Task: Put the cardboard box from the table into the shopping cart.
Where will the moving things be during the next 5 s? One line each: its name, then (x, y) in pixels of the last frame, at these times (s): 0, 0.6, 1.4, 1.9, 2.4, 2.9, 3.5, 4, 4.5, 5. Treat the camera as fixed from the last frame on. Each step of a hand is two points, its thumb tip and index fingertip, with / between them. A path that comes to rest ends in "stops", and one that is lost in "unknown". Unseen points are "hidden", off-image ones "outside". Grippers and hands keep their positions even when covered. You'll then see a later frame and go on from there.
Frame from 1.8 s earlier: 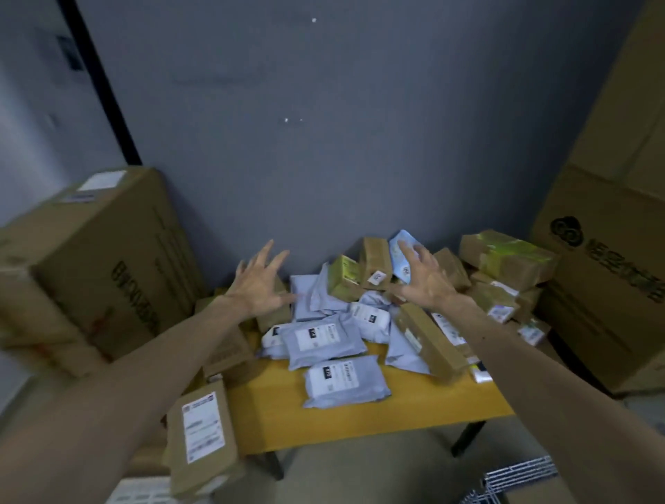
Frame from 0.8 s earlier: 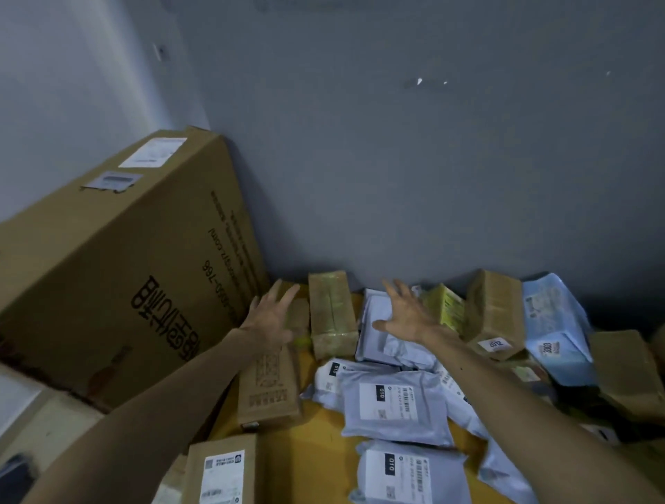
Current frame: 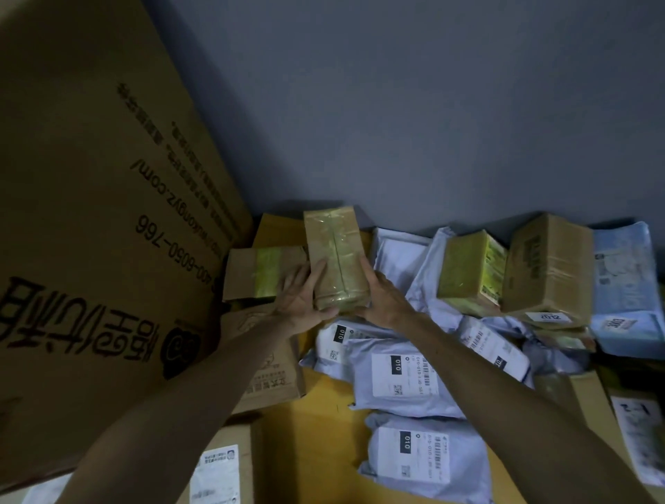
brown cardboard box with clear tape: (336, 258) (351, 222) (378, 203) (400, 209) (456, 330) outside hidden hidden hidden outside
left hand: (339, 308)/(321, 255) (368, 287)/(337, 224) (454, 224)/(380, 195) (404, 285)/(376, 220) outside/(357, 348) outside unknown
right hand: (346, 313)/(361, 251) (369, 282)/(375, 230) (421, 295)/(425, 218) (432, 377)/(502, 230) outside/(569, 456) unknown

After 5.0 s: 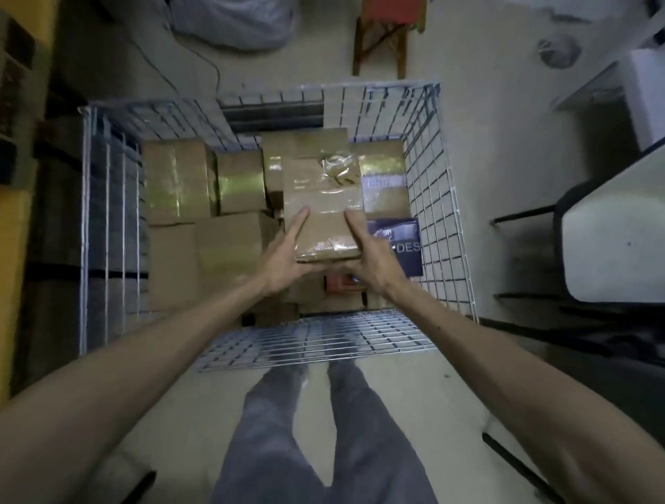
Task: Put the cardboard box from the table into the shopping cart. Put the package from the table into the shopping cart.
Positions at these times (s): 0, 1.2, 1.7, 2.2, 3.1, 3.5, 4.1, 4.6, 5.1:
brown cardboard box with clear tape: (323, 208) (330, 220) (333, 222) (330, 228) stops
left hand: (338, 268)/(312, 205) (326, 263)/(320, 221) (322, 271)/(324, 224) (293, 267)/(293, 224) (89, 264)/(26, 190) outside unknown
right hand: (331, 266)/(345, 204) (350, 256)/(346, 223) (352, 263)/(348, 230) (346, 257)/(347, 229) (237, 212)/(205, 127) outside unknown

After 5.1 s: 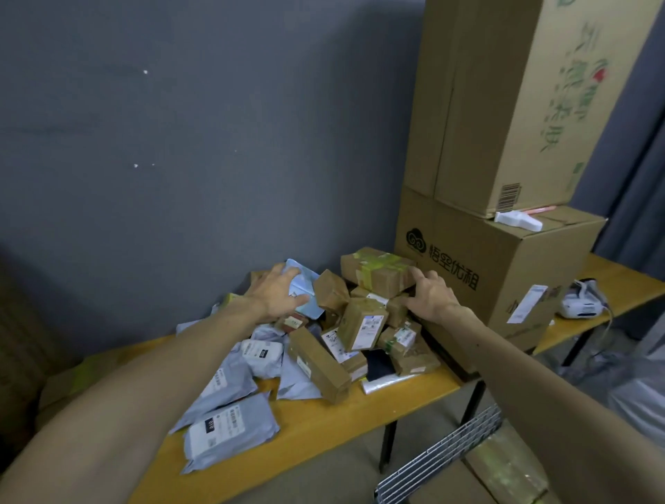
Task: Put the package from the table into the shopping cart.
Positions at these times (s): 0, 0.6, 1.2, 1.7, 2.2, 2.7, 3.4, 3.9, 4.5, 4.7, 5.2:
cardboard package with crossed yellow tape: (377, 270) (377, 270) (375, 265) (379, 269) (372, 251) (390, 259) (506, 336) outside outside outside outside
left hand: (309, 298)/(298, 271) (345, 267)/(339, 248) (350, 266)/(355, 245) (352, 273)/(364, 252) (344, 259)/(353, 232) (356, 276)/(361, 235) (450, 352)/(460, 293) outside/(632, 413) outside outside outside
right hand: (399, 298)/(413, 270) (409, 280)/(422, 258) (381, 286)/(395, 259) (376, 284)/(396, 262) (374, 274)/(394, 248) (401, 299)/(424, 260) (519, 407)/(568, 354) outside unknown

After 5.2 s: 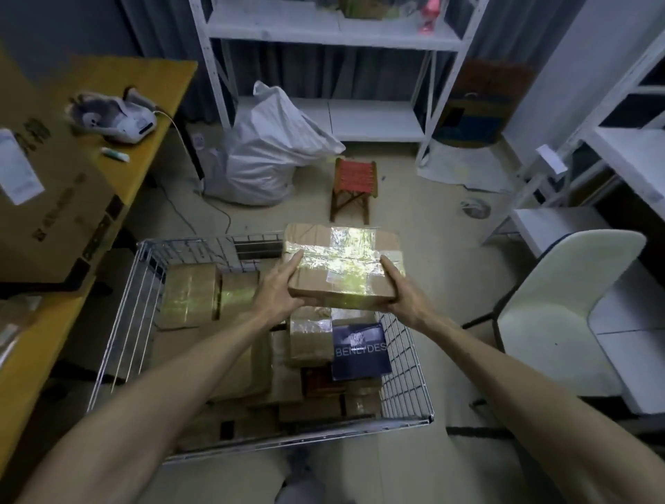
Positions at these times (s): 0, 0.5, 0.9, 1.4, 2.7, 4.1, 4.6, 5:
cardboard package with crossed yellow tape: (344, 265) (327, 290) (320, 294) (311, 290) (351, 283) (350, 282) (353, 291) (353, 291)
left hand: (320, 301)/(300, 248) (307, 316)/(294, 277) (300, 317)/(292, 283) (296, 295)/(275, 281) (350, 306)/(336, 273) (317, 300)/(319, 274) (283, 303)/(279, 272) (256, 290)/(234, 260)
right hand: (380, 307)/(382, 256) (349, 319)/(350, 280) (337, 328)/(344, 291) (327, 326)/(330, 298) (355, 305)/(362, 283) (363, 305)/(366, 300) (341, 277)/(348, 253) (321, 262)/(321, 226)

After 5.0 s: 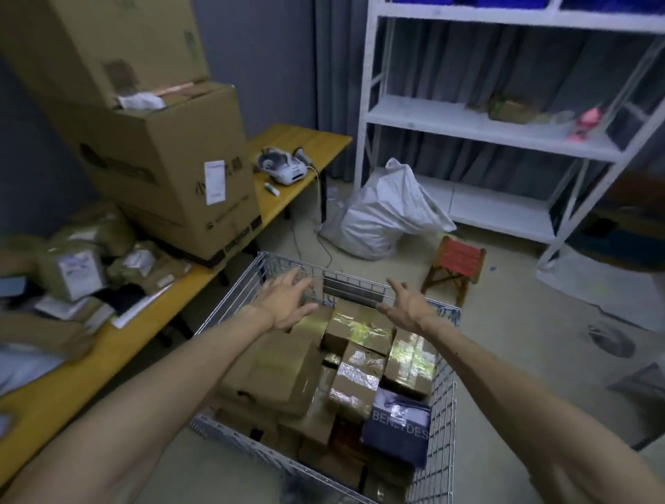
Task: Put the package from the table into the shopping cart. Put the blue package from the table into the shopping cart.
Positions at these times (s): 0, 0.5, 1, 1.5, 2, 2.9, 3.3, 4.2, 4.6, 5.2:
light blue package: (10, 287) (10, 287) (10, 287) (10, 287) (10, 287) (10, 287) outside outside outside (5, 281)
left hand: (316, 304)/(311, 277) (186, 291)/(171, 261) outside outside outside outside outside outside outside outside
right hand: (375, 304)/(388, 276) (273, 263)/(288, 229) (81, 271)/(103, 226) outside outside outside outside outside outside outside

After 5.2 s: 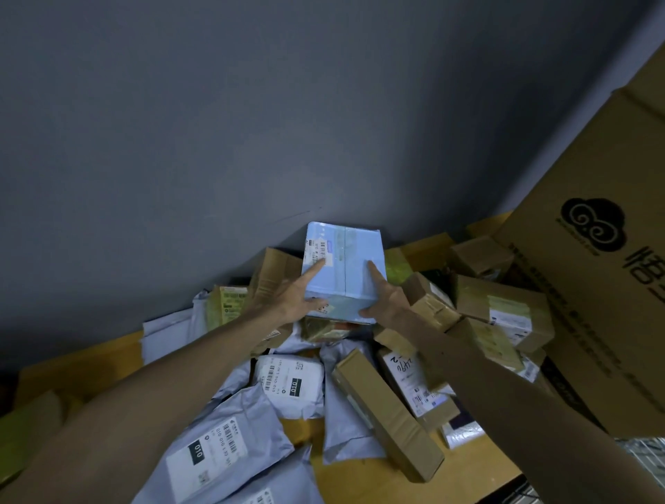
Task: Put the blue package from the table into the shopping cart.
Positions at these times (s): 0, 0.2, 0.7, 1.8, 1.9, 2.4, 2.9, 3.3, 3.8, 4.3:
light blue package: (344, 271) (341, 263) (348, 223) outside outside outside outside outside outside outside
left hand: (324, 303)/(320, 260) (332, 295)/(318, 250) (340, 279)/(323, 218) outside outside outside outside outside outside outside
right hand: (361, 309)/(373, 260) (362, 300)/(374, 250) (367, 285)/(395, 214) outside outside outside outside outside outside outside

